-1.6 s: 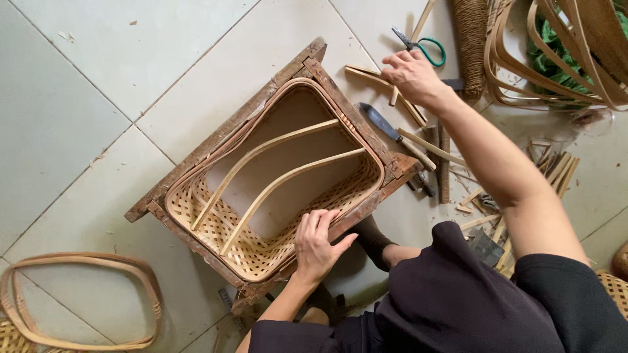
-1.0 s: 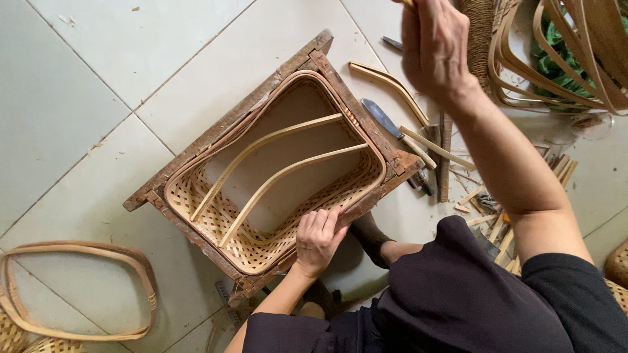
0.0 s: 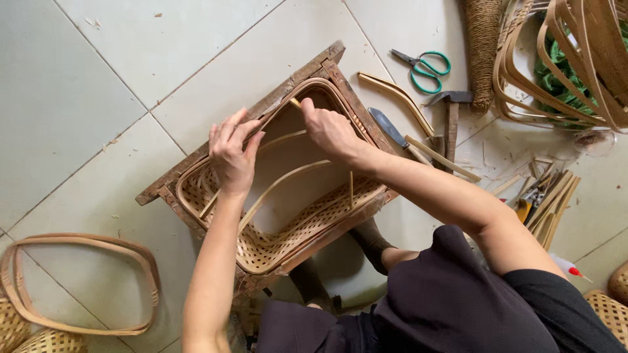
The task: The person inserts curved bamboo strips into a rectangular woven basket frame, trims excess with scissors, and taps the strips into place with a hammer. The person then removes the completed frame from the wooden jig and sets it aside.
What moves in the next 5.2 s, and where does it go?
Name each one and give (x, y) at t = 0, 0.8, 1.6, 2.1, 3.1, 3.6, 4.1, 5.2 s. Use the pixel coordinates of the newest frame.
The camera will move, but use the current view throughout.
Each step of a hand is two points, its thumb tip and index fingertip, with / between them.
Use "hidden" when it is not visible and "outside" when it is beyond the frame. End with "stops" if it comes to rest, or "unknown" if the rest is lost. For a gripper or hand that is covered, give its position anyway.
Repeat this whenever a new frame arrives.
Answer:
wooden jig holding a woven basket: (280, 176) (276, 174) (281, 172) (283, 174) (284, 177) (286, 170) (285, 170) (291, 170)
curved bamboo strip: (400, 92) (400, 92) (342, 135) (303, 165) (302, 171) (308, 170) stops
curved bamboo strip: (396, 95) (396, 95) (396, 95) (396, 95) (396, 95) (393, 80) (296, 170) (295, 180)
left hand: (259, 131)/(254, 122) (253, 125)/(249, 119) (251, 127)/(247, 124) (253, 130)/(250, 123) (247, 132)/(247, 129) (236, 137)/(235, 136) stops
right hand: (314, 109)/(314, 113) (292, 116)/(296, 112) (389, 38)/(387, 34) (279, 125)/(281, 126) (283, 143)/(282, 135) (377, 70)/(379, 64) (271, 119)/(256, 110) (266, 143)/(267, 144)

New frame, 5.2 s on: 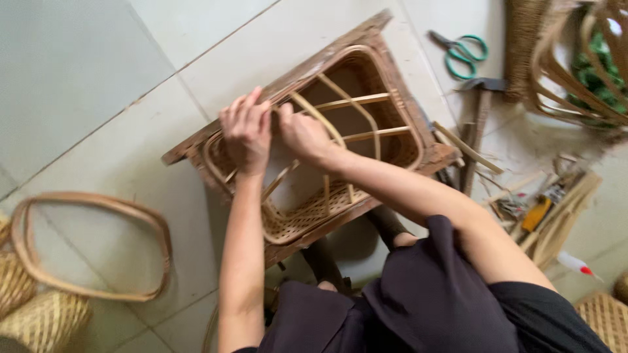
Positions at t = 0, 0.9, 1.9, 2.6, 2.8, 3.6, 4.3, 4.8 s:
wooden jig holding a woven basket: (314, 145) (336, 147) (330, 143) (325, 143) (325, 140) (335, 142) (324, 144) (335, 124)
curved bamboo strip: (316, 157) (333, 135) stops
curved bamboo strip: (467, 149) (484, 161) (401, 47) (302, 162) (303, 161) (309, 162) (314, 148) (314, 148)
hammer with wooden handle: (479, 126) (479, 126) hidden hidden hidden hidden (500, 130) (515, 97)
left hand: (266, 105)/(265, 104) (251, 122)/(249, 120) (259, 117)/(257, 115) (256, 116)/(253, 116) (256, 116)/(254, 116) (257, 116)/(257, 112) (240, 150)/(218, 130) (248, 172)/(242, 163)
right hand: (290, 116)/(291, 118) (458, 115)/(460, 116) (423, 55)/(420, 51) (276, 120)/(280, 119) (276, 119)/(278, 118) (284, 130)/(283, 126) (502, 102)/(510, 90) (503, 95)/(519, 95)

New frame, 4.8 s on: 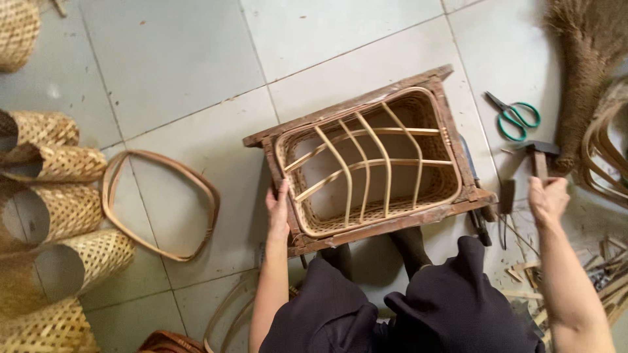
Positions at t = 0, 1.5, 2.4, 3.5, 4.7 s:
wooden jig holding a woven basket: (368, 162) (360, 163) (362, 162) (360, 169) (357, 172)
hammer with wooden handle: (541, 176) (337, 131) (409, 232) (445, 111) (505, 104)
left hand: (286, 182)/(283, 177) (291, 191)/(277, 181) (339, 237)/(345, 222) (338, 243)/(344, 227) (332, 188)/(334, 178)
right hand: (530, 173)/(547, 177) (353, 150)/(344, 124) (435, 251)/(416, 221) (454, 138)/(460, 112) (497, 133)/(513, 114)

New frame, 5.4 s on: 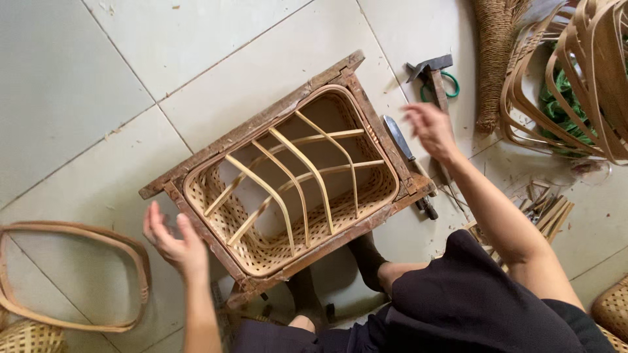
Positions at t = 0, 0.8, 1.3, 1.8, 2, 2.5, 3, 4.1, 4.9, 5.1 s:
wooden jig holding a woven basket: (290, 180) (281, 150) (291, 165) (291, 179) (288, 177) (286, 182) (290, 184) (298, 168) (298, 162) (299, 168)
hammer with wooden handle: (441, 103) (441, 103) (441, 103) (441, 103) (437, 92) (479, 134) (386, 193) (263, 226) (238, 172) (260, 159)
left hand: (186, 220)/(165, 206) (167, 226)/(174, 220) (202, 234)/(187, 227) (184, 216)/(170, 209) (200, 202)/(164, 195) (203, 202)/(166, 195) (205, 204)/(167, 198) (200, 198)/(177, 190) (201, 195)/(172, 189) (199, 195)/(172, 188)
right hand: (410, 115)/(407, 108) (407, 140)/(401, 114) (392, 127)/(390, 110) (426, 96)/(438, 78) (432, 91)/(442, 79) (476, 86)/(473, 108) (360, 198)/(368, 197) (249, 231)/(258, 229) (230, 157)/(235, 156) (257, 141)/(262, 142)

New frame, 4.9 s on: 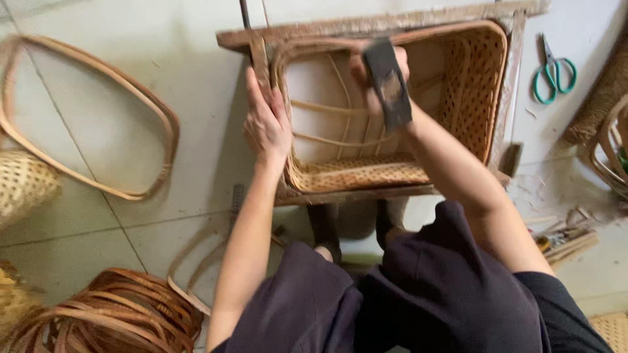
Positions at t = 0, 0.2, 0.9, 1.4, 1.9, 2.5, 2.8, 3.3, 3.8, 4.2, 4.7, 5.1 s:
wooden jig holding a woven basket: (385, 108) (384, 115) (380, 106) (375, 119) (375, 121) (381, 97) (387, 120) (387, 92) (403, 79) (403, 78) (396, 69) outside
hammer with wooden handle: (386, 83) (407, 80) (512, 73) outside (600, 115) stops
left hand: (279, 97)/(250, 76) (278, 96)/(250, 74) (274, 91)/(246, 69) (260, 120)/(257, 97) (265, 106)/(264, 93) (235, 110)/(233, 98) (210, 107)/(200, 93) (257, 115)/(247, 101) (312, 35)/outside (311, 34)/outside (437, 162)/(468, 147) (354, 58)/(362, 34)
right hand: (343, 65)/(345, 68) (375, 61)/(377, 66) (496, 66)/(500, 70) (582, 81)/(596, 82) (509, 104)/(507, 102) (507, 124)/(512, 112) (528, 90)/(538, 73) (510, 76)/(512, 66) (503, 84)/(509, 62) (498, 99)/(512, 75) (507, 148)/(497, 130) (448, 68)/(438, 48)

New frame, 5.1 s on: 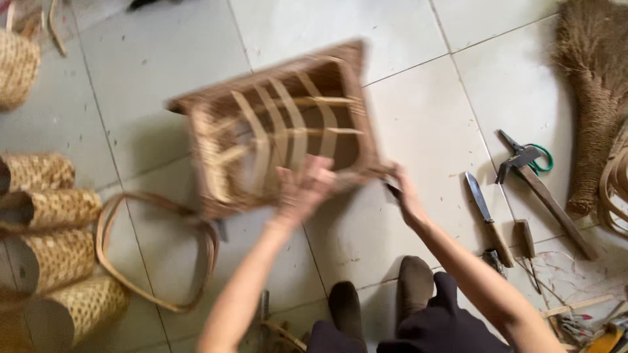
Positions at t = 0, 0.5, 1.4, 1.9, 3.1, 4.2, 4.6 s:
wooden jig holding a woven basket: (280, 132) (202, 71) (204, 67) (205, 65) (207, 83) stops
hammer with wooden handle: (542, 191) (542, 191) (565, 116) outside (517, 175) (611, 232) (611, 232)
wooden jig holding a ribbed basket: hidden hidden outside outside (514, 33) (450, 135) (446, 140)
knife with wooden handle: (488, 219) (488, 219) (488, 219) (488, 219) (488, 219) (506, 192) (559, 202)
left hand: (327, 180)/(327, 165) (266, 124)/(256, 107) (279, 126)/(270, 106) (282, 132)/(273, 106) (403, 141)/(416, 103) (414, 207)/(415, 185) (422, 204)/(423, 180)
right hand: (402, 175)/(393, 163) (532, 204)/(548, 190) (547, 161)/(539, 167) outside (497, 230)/(493, 232) (493, 220)/(506, 200) (542, 218)/(556, 202)

